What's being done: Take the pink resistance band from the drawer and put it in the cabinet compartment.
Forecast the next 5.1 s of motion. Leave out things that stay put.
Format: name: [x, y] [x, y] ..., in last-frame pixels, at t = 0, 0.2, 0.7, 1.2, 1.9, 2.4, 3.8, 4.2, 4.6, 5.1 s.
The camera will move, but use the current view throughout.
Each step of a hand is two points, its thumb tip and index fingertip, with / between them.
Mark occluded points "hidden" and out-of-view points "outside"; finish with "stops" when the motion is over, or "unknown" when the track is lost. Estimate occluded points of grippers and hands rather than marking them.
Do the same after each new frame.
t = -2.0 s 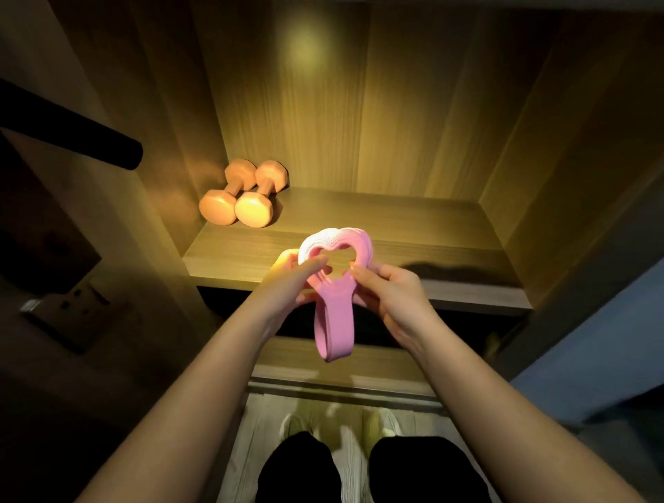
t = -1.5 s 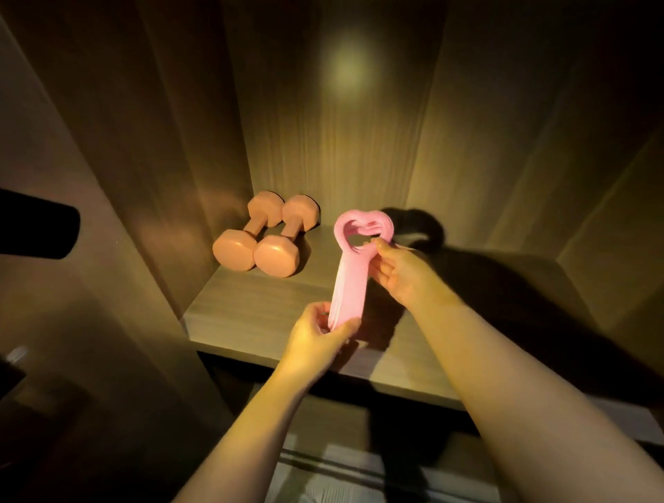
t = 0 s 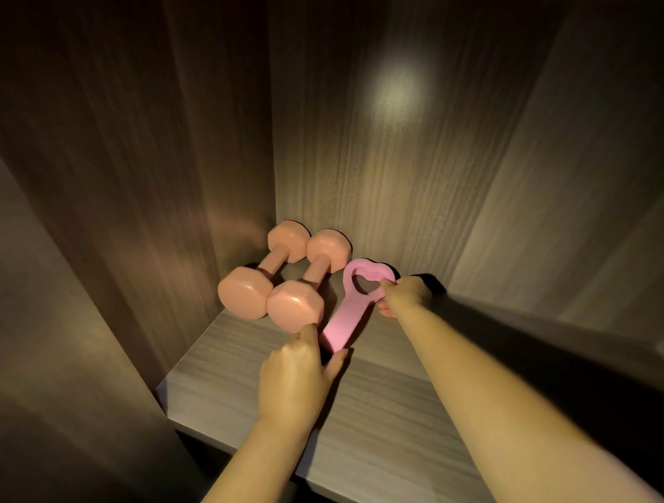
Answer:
left hand: [349, 343]/[318, 343] [342, 339]/[318, 346] [335, 358]/[300, 351] outside unknown
right hand: [381, 284]/[386, 291] [382, 282]/[390, 292] [391, 307]/[408, 301] outside unknown

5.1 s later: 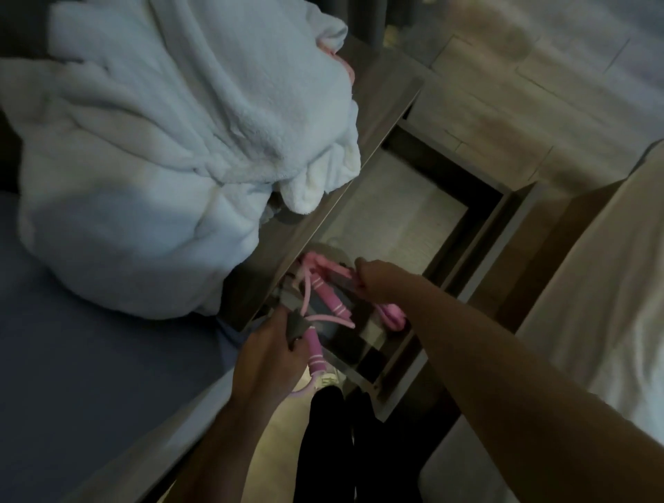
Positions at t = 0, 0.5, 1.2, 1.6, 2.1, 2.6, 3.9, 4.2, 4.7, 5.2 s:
folded flat pink resistance band: [351, 282] [510, 321] [472, 348] [408, 303] [349, 257] [361, 260] outside outside outside outside
pink figure-eight tube band with grey sleeve: [306, 322] [323, 355] [299, 361] [275, 363] [263, 344] [259, 348] outside outside outside outside
wooden nightstand drawer: [405, 244] [405, 244] [382, 258] [359, 233] [340, 209] [335, 204] [335, 204] [335, 204] [335, 204] hidden
left hand: [298, 335]/[296, 324] [318, 380]/[307, 384] [295, 388]/[291, 379] [280, 378]/[271, 376] [268, 354]/[255, 361] [262, 354]/[250, 366] outside outside outside outside
right hand: [354, 287]/[353, 273] [503, 323]/[503, 298] [469, 327]/[460, 320] [403, 275]/[397, 280] [344, 239]/[339, 243] [357, 245]/[354, 245] outside outside outside outside

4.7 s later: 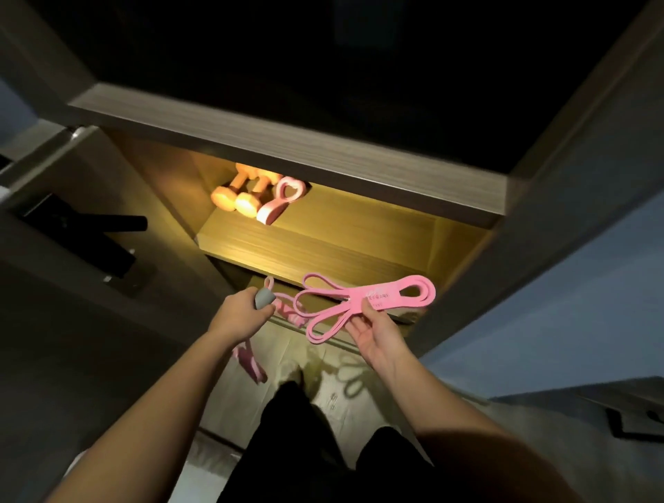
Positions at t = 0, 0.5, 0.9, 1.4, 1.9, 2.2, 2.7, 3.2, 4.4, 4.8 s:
folded flat pink resistance band: [368, 299] [296, 284] [255, 284] [257, 251] [251, 254] [250, 250] [229, 240] [224, 237] [220, 258] [220, 258]
pink figure-eight tube band with grey sleeve: [265, 301] [225, 287] [211, 303] [222, 282] [223, 287] [221, 288] [220, 284] [222, 282] [220, 337] [251, 337]
left hand: [274, 305]/[264, 307] [232, 289]/[224, 292] [216, 306]/[210, 308] [226, 283]/[221, 285] [227, 290]/[221, 291] [224, 291]/[219, 291] [223, 286]/[218, 287] [224, 284]/[218, 286] [210, 357]/[209, 342] [184, 319]/[185, 319]
right hand: [355, 304]/[353, 298] [298, 286]/[298, 281] [263, 281]/[265, 275] [256, 246]/[259, 247] [274, 254]/[281, 245] [268, 257]/[274, 247] [243, 246]/[249, 235] [239, 242]/[245, 231] [289, 315]/[283, 324] [313, 324]/[307, 329]

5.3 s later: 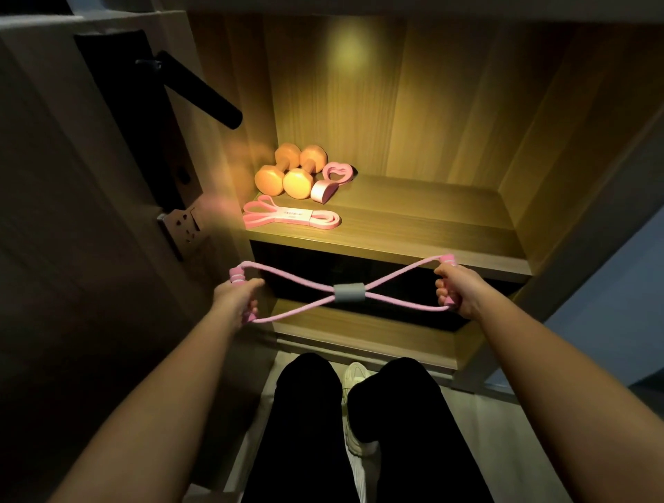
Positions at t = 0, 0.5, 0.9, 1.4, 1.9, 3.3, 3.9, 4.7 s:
pink figure-eight tube band with grey sleeve: [350, 292] [362, 305] [365, 295] [360, 305] [364, 315] [363, 265] [304, 202] [290, 198]
left hand: [264, 282]/[256, 289] [247, 298]/[243, 301] [270, 276]/[275, 271] [282, 283]/[299, 269] [342, 302]/[335, 288] [333, 273]/[337, 265] [283, 190]/[278, 191] [270, 160]/[276, 170]
right hand: [434, 274]/[436, 273] [469, 280]/[468, 292] [451, 269]/[445, 285] [427, 284]/[417, 273] [364, 309]/[364, 303] [392, 259]/[389, 262] [318, 197]/[331, 201] [300, 203]/[318, 201]

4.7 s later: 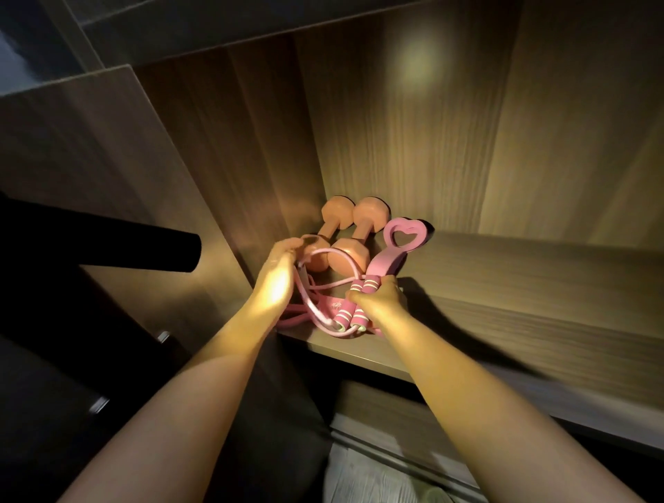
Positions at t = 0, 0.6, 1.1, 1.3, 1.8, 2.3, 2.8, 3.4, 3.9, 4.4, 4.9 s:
pink figure-eight tube band with grey sleeve: [334, 290] [326, 289] [320, 287] [320, 288] [320, 288] [310, 284] stops
left hand: [302, 244]/[312, 253] [305, 260]/[301, 275] [304, 279]/[287, 278] [304, 281]/[288, 271] [303, 282]/[290, 273] [363, 369]/[351, 311] outside/[393, 475] [427, 444]/[411, 395] [379, 347]/[381, 309] [356, 322]/[356, 290] [338, 320]/[351, 285]
right hand: [349, 293]/[376, 282] [336, 292]/[363, 283] [340, 288]/[355, 270] [342, 297]/[346, 272] [338, 311]/[336, 288] [428, 387]/[421, 342] outside/[558, 488] [503, 493]/[498, 424] [402, 349]/[399, 310] [392, 344]/[386, 305] [402, 344]/[370, 307]

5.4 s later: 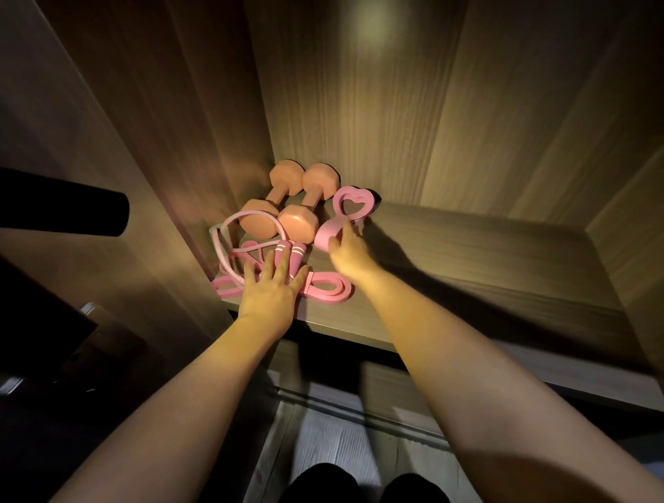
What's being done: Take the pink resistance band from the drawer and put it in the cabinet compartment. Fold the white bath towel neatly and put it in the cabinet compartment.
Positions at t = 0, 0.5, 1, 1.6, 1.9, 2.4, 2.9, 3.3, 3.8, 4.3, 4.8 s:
left hand: [288, 293]/[305, 255] [289, 295]/[306, 255] [291, 299]/[307, 259] [346, 335]/[346, 287] [372, 412]/[370, 341] outside/[657, 269] unknown
right hand: [331, 239]/[345, 215] [333, 221]/[341, 216] [358, 261]/[365, 232] [390, 325]/[384, 285] [430, 415]/[417, 346] outside unknown

